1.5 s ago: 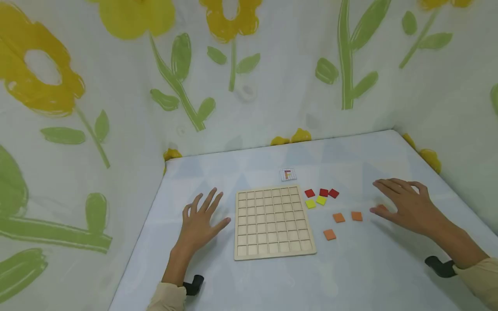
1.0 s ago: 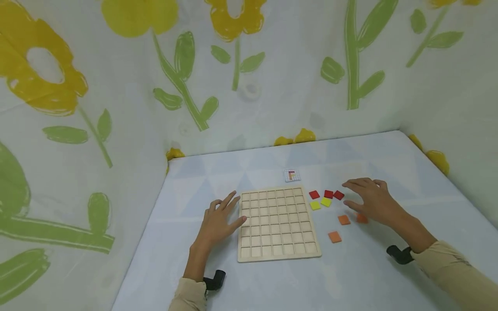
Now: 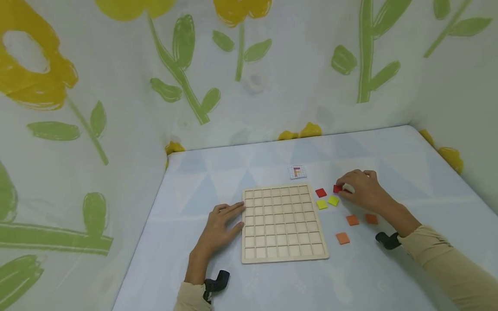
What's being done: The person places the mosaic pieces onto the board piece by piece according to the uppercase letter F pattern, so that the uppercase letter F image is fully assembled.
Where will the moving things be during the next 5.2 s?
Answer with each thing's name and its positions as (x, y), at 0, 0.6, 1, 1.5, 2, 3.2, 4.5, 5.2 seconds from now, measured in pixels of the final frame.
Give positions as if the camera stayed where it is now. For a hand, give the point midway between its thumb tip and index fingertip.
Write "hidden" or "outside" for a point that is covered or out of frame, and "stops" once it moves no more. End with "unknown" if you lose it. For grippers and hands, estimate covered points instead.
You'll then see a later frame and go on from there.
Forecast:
red square tile: (337, 188) (319, 189) (301, 192) (280, 195) (269, 198) stops
right hand: (338, 190) (320, 194) (301, 196) (280, 199) (269, 201) (268, 202) (324, 190) (323, 196)

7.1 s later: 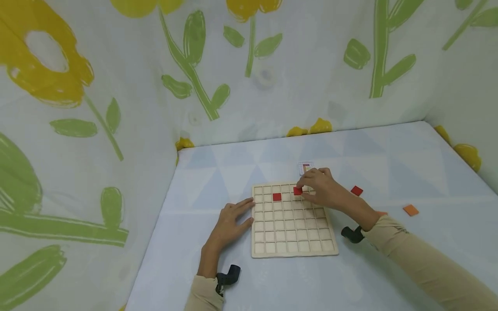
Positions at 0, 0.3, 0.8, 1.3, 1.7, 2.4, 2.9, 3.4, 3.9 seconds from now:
red square tile: (298, 191) (293, 191) (288, 193) stops
right hand: (299, 193) (295, 193) (290, 197) (287, 197) (287, 197) (311, 192) (338, 190) (354, 191) (358, 193)

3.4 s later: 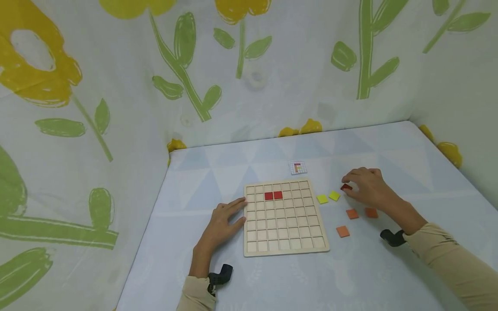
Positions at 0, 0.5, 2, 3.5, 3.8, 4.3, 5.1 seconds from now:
red square tile: (346, 187) (346, 187) (322, 185) (290, 190) (287, 192) stops
right hand: (344, 189) (348, 191) (324, 188) (291, 193) stops

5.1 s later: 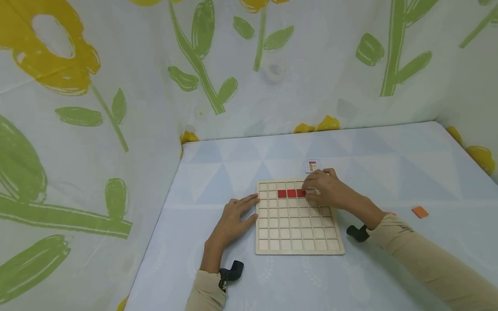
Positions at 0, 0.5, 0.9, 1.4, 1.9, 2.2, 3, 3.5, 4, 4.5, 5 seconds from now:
orange square tile: (371, 219) (371, 219) (371, 219) (371, 219) hidden hidden (371, 217) (365, 212) (356, 209) (345, 206) (336, 203)
right hand: (305, 195) (323, 195) (339, 198) (347, 202) (358, 209) (365, 216) (371, 220) (365, 216) (356, 214) (346, 210) (337, 207)

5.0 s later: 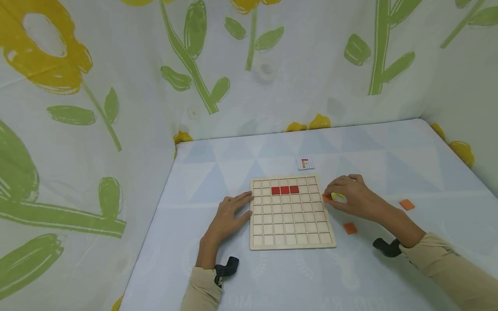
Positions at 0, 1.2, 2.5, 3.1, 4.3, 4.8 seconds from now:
orange square tile: (327, 198) (308, 198) (284, 198) (277, 199) stops
right hand: (327, 202) (306, 201) (282, 202) (276, 202) (283, 201) (299, 204)

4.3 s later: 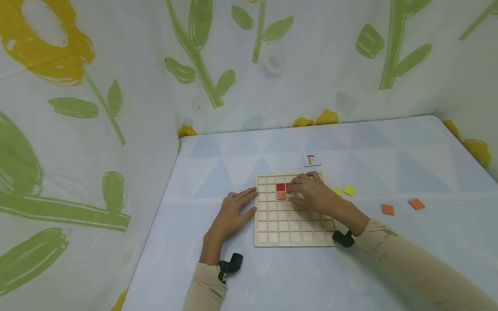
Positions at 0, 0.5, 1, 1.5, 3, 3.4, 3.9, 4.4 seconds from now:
orange square tile: (357, 229) (357, 229) (357, 229) (357, 229) (356, 224) (346, 217) (331, 210) (319, 205)
right hand: (288, 199) (305, 202) (322, 205) (335, 210) (355, 228) (346, 221) (330, 214) (317, 209)

